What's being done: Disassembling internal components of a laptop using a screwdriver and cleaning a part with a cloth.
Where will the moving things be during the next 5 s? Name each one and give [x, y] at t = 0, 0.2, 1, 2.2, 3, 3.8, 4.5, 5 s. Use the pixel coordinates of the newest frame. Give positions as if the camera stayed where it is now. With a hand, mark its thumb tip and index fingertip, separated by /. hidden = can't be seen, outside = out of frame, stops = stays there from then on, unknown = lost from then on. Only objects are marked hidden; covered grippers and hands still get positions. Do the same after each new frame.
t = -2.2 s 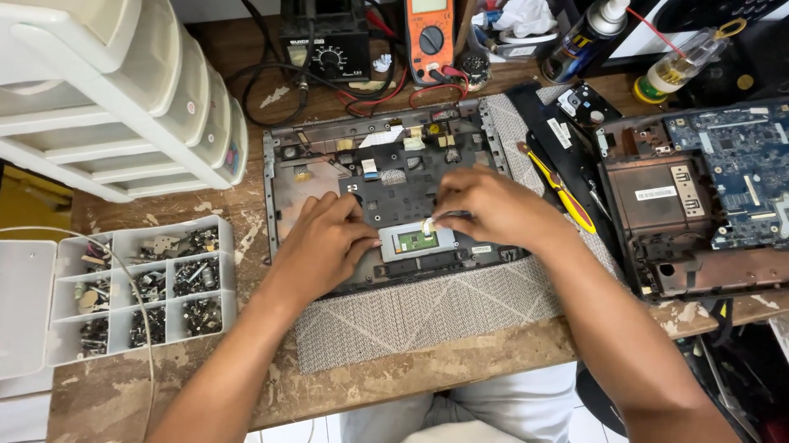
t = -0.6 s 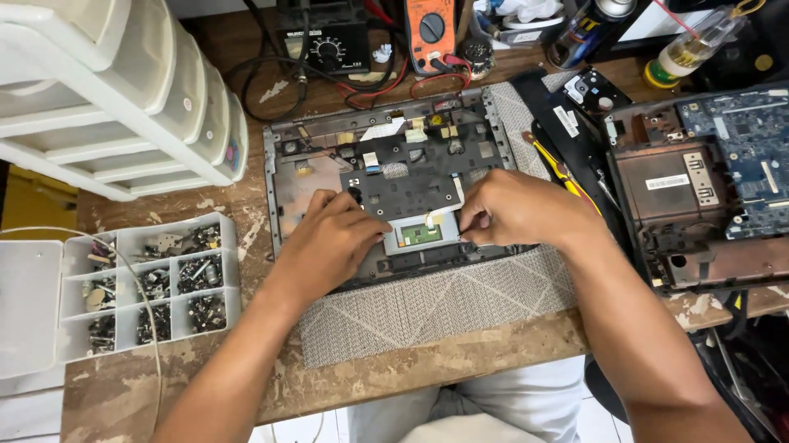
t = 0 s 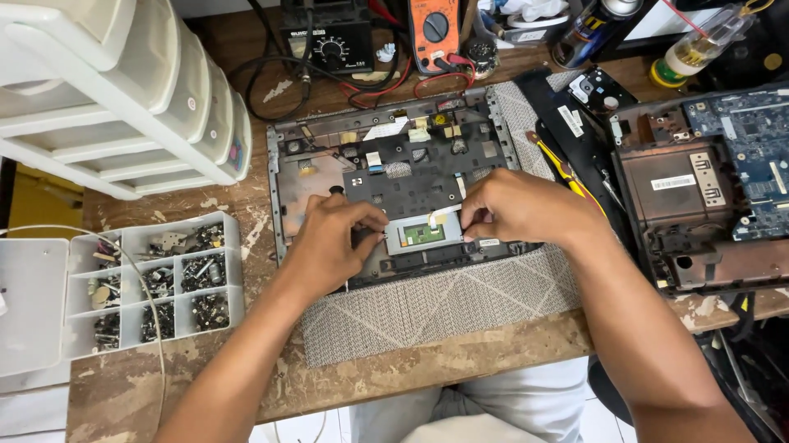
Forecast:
silver metal touchpad bracket: [424, 233] [424, 232] [399, 242] [403, 239] [405, 238] [431, 231] stops
orange and black screwdriver: [337, 192] [334, 190] hidden hidden [366, 199] [373, 203] [364, 196] [366, 195]
white ribbon cable: [455, 207] [455, 207] [455, 207] [455, 207] [455, 207] [469, 205] stops
left hand: [377, 240]/[385, 229] [377, 239]/[383, 233] [363, 246]/[362, 237] [374, 247]/[381, 248] [378, 248]/[387, 249] [375, 245]/[386, 247] [386, 238]/[388, 234] [387, 235]/[387, 240]
right hand: [472, 236]/[465, 234] [473, 236]/[464, 230] [409, 234]/[390, 233] [416, 223]/[387, 219] [418, 216]/[384, 218] [470, 212]/[461, 206] [477, 239]/[477, 233] [481, 228]/[471, 230]

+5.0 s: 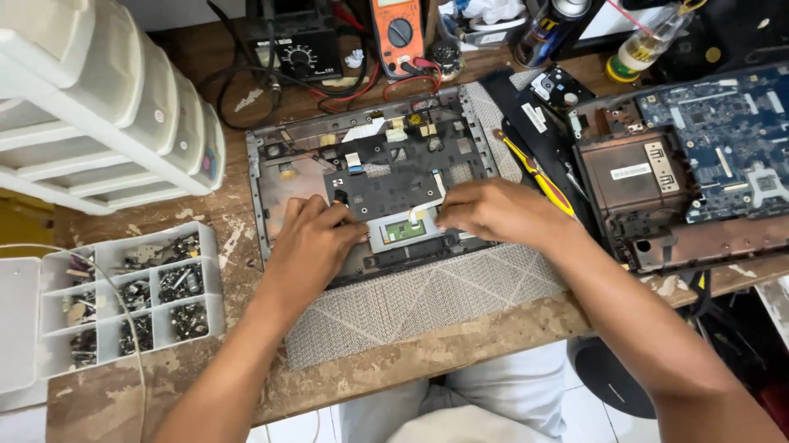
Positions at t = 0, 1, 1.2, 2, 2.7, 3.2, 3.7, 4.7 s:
silver metal touchpad bracket: [404, 229] [404, 229] [404, 229] [403, 227] [385, 233] [383, 224] [393, 226] [404, 223]
white ribbon cable: [439, 199] [439, 199] [439, 199] [420, 208] [430, 190] [436, 179] [437, 185] [439, 196]
left hand: [362, 236]/[362, 240] [359, 231]/[358, 236] [361, 235]/[359, 233] [354, 244]/[360, 232] [353, 245]/[360, 230] [353, 241]/[359, 223] [372, 251]/[370, 214] [378, 247]/[371, 217]
right hand: [452, 224]/[443, 226] [462, 222]/[449, 229] [461, 221]/[448, 228] [434, 211]/[425, 208] [392, 224]/[386, 223] [399, 218]/[391, 211] [392, 211]/[382, 210] [446, 202]/[439, 180]

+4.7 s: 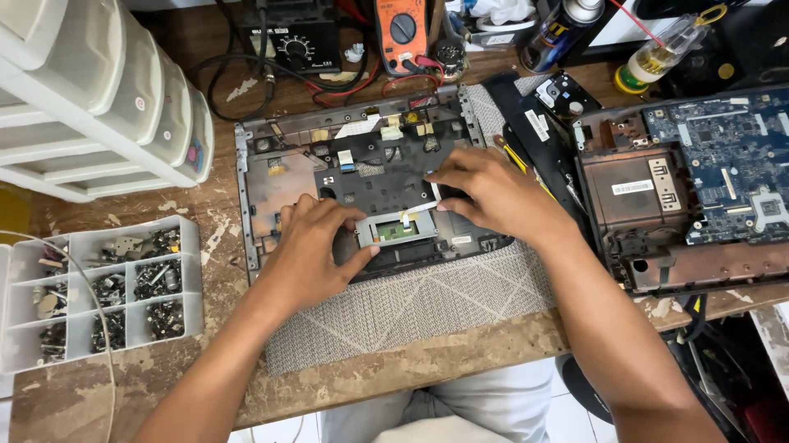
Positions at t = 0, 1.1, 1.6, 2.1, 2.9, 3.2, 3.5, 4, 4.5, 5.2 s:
silver metal touchpad bracket: [396, 228] [394, 226] [393, 228] [387, 231] [392, 229] [393, 230] [393, 231] [376, 201] stops
orange and black screwdriver: [327, 194] [327, 193] [327, 193] [328, 192] [328, 192] [327, 193] [327, 193] [314, 225] stops
white ribbon cable: [434, 202] [420, 207] [408, 213] [407, 215] [406, 217] [405, 208] [417, 204] [428, 195] [415, 205] [415, 205]
left hand: [368, 252]/[362, 220] [367, 252]/[363, 222] [367, 256]/[363, 222] [366, 257]/[362, 222] [367, 256]/[362, 222] [365, 257]/[363, 222] [367, 259]/[361, 223] [358, 234]/[334, 195] [356, 232]/[339, 200] [345, 220]/[341, 191]
right hand: [441, 208]/[435, 186] [457, 192]/[432, 194] [424, 222]/[418, 221] [416, 231]/[413, 226] [410, 216]/[403, 219] [409, 207]/[407, 212] [426, 209]/[411, 212] [440, 201]/[424, 202] [422, 212]/[411, 162] [422, 209]/[416, 178]

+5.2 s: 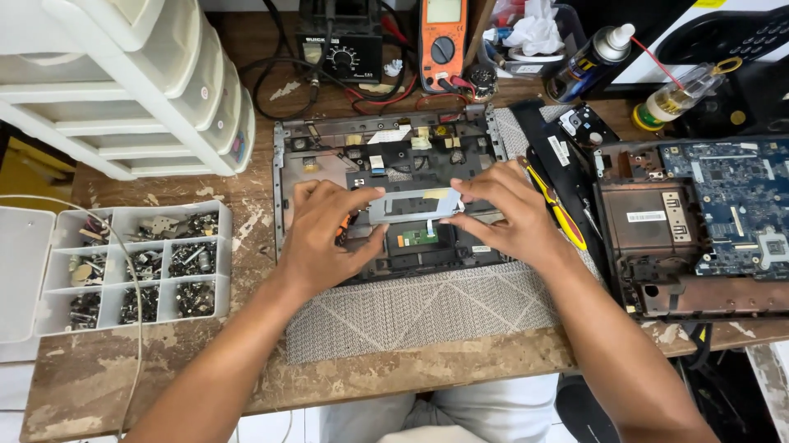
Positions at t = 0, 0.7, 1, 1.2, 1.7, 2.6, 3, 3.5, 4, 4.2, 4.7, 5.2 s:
silver metal touchpad bracket: [415, 206] [417, 226] [414, 229] [412, 229] [417, 215] [455, 224] [596, 267] [651, 267] [708, 270] [717, 258] [705, 257] [680, 260]
gray cloth with yellow trim: [700, 338] [700, 338] [700, 338] [700, 338] [700, 338] [700, 338] [700, 338] [700, 338] [695, 297] [689, 291] [643, 324] [750, 370]
left hand: [379, 221]/[382, 192] [368, 216]/[375, 198] [366, 211]/[373, 200] [369, 213]/[375, 200] [365, 209]/[370, 178] [451, 220]/[462, 220] [598, 256]/[606, 277] [615, 297]/[655, 271] [702, 284]/[706, 278] [716, 271]/[710, 268] [704, 269]/[698, 266] [676, 273]/[672, 269]
right hand: [450, 217]/[450, 187] [449, 233]/[445, 183] [446, 252]/[443, 190] [445, 250]/[443, 190] [442, 241]/[443, 199] [516, 267]/[541, 220] [757, 320]/[771, 312] [760, 311]/[783, 309] [671, 292]/[693, 289] [682, 310]/[694, 300] [655, 283]/[678, 287] [788, 401]/outside

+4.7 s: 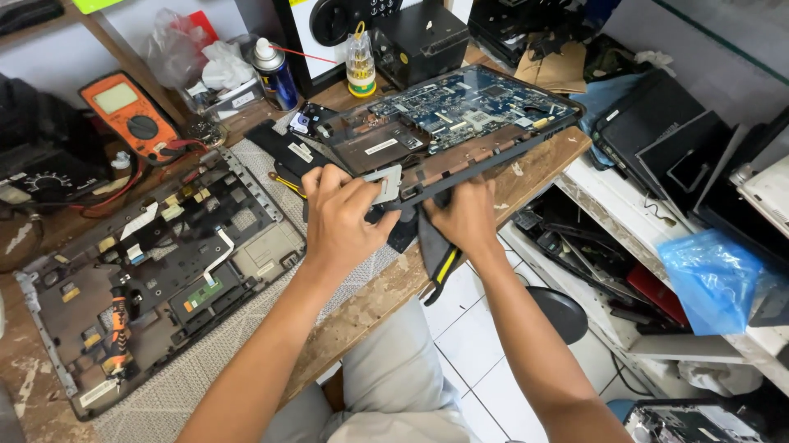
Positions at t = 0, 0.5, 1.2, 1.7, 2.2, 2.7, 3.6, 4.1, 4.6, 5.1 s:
silver metal touchpad bracket: [383, 186] [380, 195] [374, 224] [360, 205] [242, 229] [138, 287] [155, 289] [146, 292] [152, 288] [158, 285]
gray cloth with yellow trim: [435, 246] [497, 239] [473, 221] [439, 220] [299, 234] [185, 269] [195, 279] [209, 276] [199, 287] [206, 296]
left hand: [391, 194]/[381, 196] [388, 206]/[377, 205] [376, 247]/[369, 234] [374, 258]/[360, 215] [246, 222]/[261, 247] [97, 278]/[145, 294] [91, 290]/[157, 248] [82, 293]/[151, 247] [104, 282]/[141, 247] [114, 277]/[140, 246]
right hand: [428, 210]/[444, 202] [523, 248]/[533, 225] [466, 212]/[489, 171] [437, 211]/[437, 183] [308, 258]/[287, 216] [133, 247]/[131, 226] [160, 271]/[154, 260] [182, 253]/[174, 244] [162, 280]/[155, 279] [173, 321]/[170, 322]

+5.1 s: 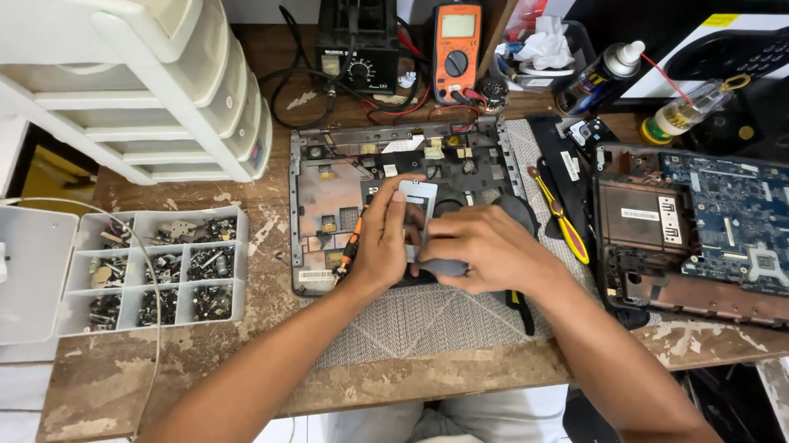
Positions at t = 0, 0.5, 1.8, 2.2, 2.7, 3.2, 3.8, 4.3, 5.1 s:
silver metal touchpad bracket: [418, 221] [418, 220] [432, 228] [449, 225] [451, 233] stops
gray cloth with yellow trim: [475, 265] [478, 253] [485, 241] [490, 242] [496, 243] [494, 252] [496, 251] [491, 246] [489, 248]
left hand: [393, 194]/[421, 178] [397, 193]/[421, 178] [419, 209]/[442, 188] [471, 287]/[451, 170] [467, 293]/[455, 181] stops
right hand: [431, 268]/[427, 266] [437, 225]/[433, 217] [448, 203]/[447, 198] [460, 194]/[459, 186] [464, 192]/[458, 186] [450, 221]/[443, 215] [471, 211]/[476, 205] [467, 206]/[465, 199] [455, 201]/[452, 193]

